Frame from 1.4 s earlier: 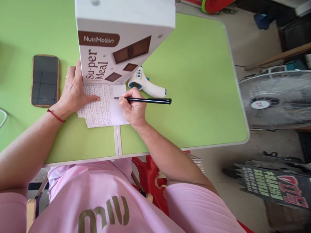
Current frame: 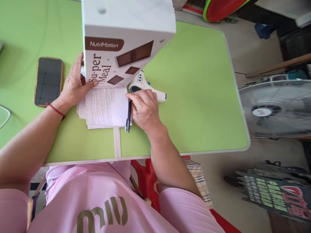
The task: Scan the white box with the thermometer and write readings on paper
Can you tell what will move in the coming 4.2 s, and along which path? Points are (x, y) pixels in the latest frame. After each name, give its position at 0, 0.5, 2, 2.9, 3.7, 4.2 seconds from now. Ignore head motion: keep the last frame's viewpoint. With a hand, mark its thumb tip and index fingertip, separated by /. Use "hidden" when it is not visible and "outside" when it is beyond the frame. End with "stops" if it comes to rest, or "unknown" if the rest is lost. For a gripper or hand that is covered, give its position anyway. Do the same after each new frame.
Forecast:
white Super Meal box: (124, 47) (110, 36) (122, 48) (115, 54) (111, 65) (110, 63)
white and blue infrared thermometer: (146, 87) (143, 85) (125, 108) (128, 107) (119, 115) (119, 113)
left hand: (99, 84)/(90, 57) (97, 83)/(93, 66) (98, 90)/(94, 66) (99, 100)/(93, 71) (90, 105)/(89, 79) (90, 103)/(91, 74)
right hand: (130, 100)/(122, 98) (144, 99)/(146, 81) (110, 121)/(115, 117) (110, 124)/(113, 115) (104, 131)/(105, 120) (104, 125)/(106, 123)

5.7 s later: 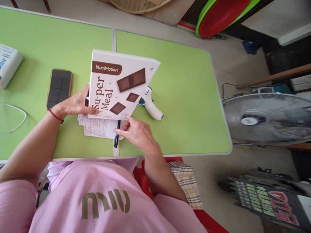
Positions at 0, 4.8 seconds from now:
black pen: (118, 133) (136, 143)
left hand: (100, 115)/(102, 91) (96, 121)/(97, 101)
right hand: (117, 129)/(126, 128) (119, 134)/(120, 138)

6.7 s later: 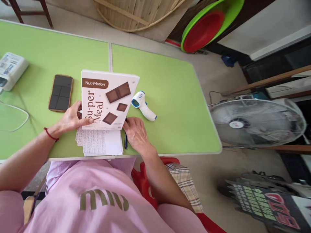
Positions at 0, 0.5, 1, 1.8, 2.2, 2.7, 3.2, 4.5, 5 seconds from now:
white Super Meal box: (107, 99) (106, 101) (107, 101) (107, 100) (107, 100) (107, 101) (103, 89) (110, 91) (110, 91)
black pen: (126, 137) (126, 137) (126, 137) (126, 137) (126, 137) (126, 137) (126, 137) (144, 143) (140, 144)
white and blue infrared thermometer: (143, 106) (143, 106) (141, 106) (120, 139) (113, 137) (113, 137) (142, 120) stops
left hand: (95, 123)/(89, 108) (95, 121)/(90, 110) (95, 122)/(90, 108) (95, 122)/(89, 110) (95, 124)/(90, 110) (95, 124)/(91, 111) (93, 119)/(87, 102) (99, 141)/(95, 138) (106, 155)/(107, 155)
right hand: (126, 127)/(119, 122) (127, 127)/(118, 121) (138, 114)/(144, 106) (110, 150)/(109, 146) (105, 145)/(103, 138) (106, 144)/(103, 139) (134, 130)/(143, 119) (146, 142)/(133, 133) (121, 139)/(121, 140)

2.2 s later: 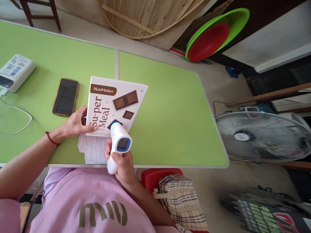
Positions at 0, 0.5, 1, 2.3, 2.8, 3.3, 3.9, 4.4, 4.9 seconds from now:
white Super Meal box: (114, 106) (114, 106) (110, 94) (117, 97) stops
black pen: (129, 144) (129, 144) (129, 144) (151, 154) (146, 154) (137, 156) stops
white and blue infrared thermometer: (119, 146) (118, 146) (147, 128) stops
left hand: (100, 129)/(94, 114) (100, 130)/(95, 115) (97, 124)/(92, 105) (102, 146)/(98, 143) (108, 162)/(110, 161) (108, 161)/(108, 161) (108, 161)/(108, 162) (107, 159)/(108, 161) (105, 158)/(108, 157)
right hand: (109, 153)/(106, 144) (110, 152)/(106, 146) (139, 137)/(148, 127) (152, 152)/(139, 142) (125, 146)/(124, 147) (119, 144)/(119, 148) (120, 145)/(120, 149) stops

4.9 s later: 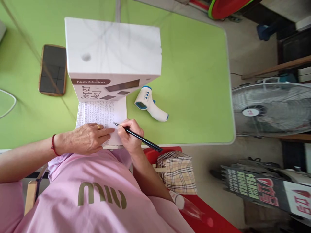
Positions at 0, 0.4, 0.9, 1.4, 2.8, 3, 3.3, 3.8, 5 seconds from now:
white Super Meal box: (112, 62) (112, 62) (112, 62) (112, 62) (109, 66) (108, 67) (99, 80) (107, 91) (110, 90)
black pen: (138, 137) (137, 137) (138, 136) (139, 136) (130, 130) (130, 130) (130, 130) hidden hidden
white and blue infrared thermometer: (151, 105) (151, 105) (151, 105) (151, 105) (144, 103) (143, 102) (174, 113) (121, 141) (117, 137)
right hand: (120, 125)/(121, 129) (118, 126)/(120, 130) (121, 125)/(122, 129) (121, 125)/(121, 129) (143, 113)/(148, 97) (143, 111)/(145, 99) (155, 121)/(158, 106) (110, 155)/(105, 139) (105, 148)/(103, 146)

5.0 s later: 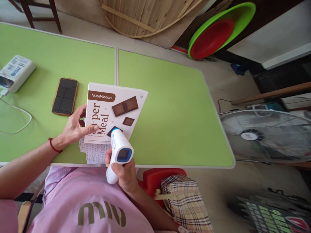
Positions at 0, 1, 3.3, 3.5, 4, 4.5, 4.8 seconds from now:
white Super Meal box: (114, 113) (113, 113) (117, 94) stops
black pen: hidden hidden (131, 138) (142, 145) (145, 153) (139, 151) (137, 152)
white and blue infrared thermometer: (119, 154) (119, 154) (143, 128) stops
left hand: (100, 127)/(93, 107) (101, 128)/(94, 107) (102, 145)/(100, 129) (112, 158)/(113, 148) (111, 159)/(110, 153) (110, 155)/(104, 156) (107, 151)/(103, 155)
right hand: (108, 164)/(107, 163) (109, 163)/(107, 163) (133, 141)/(129, 133) (145, 145)/(138, 136) (138, 148)/(126, 141) (120, 143)/(121, 146) (119, 143)/(119, 146)

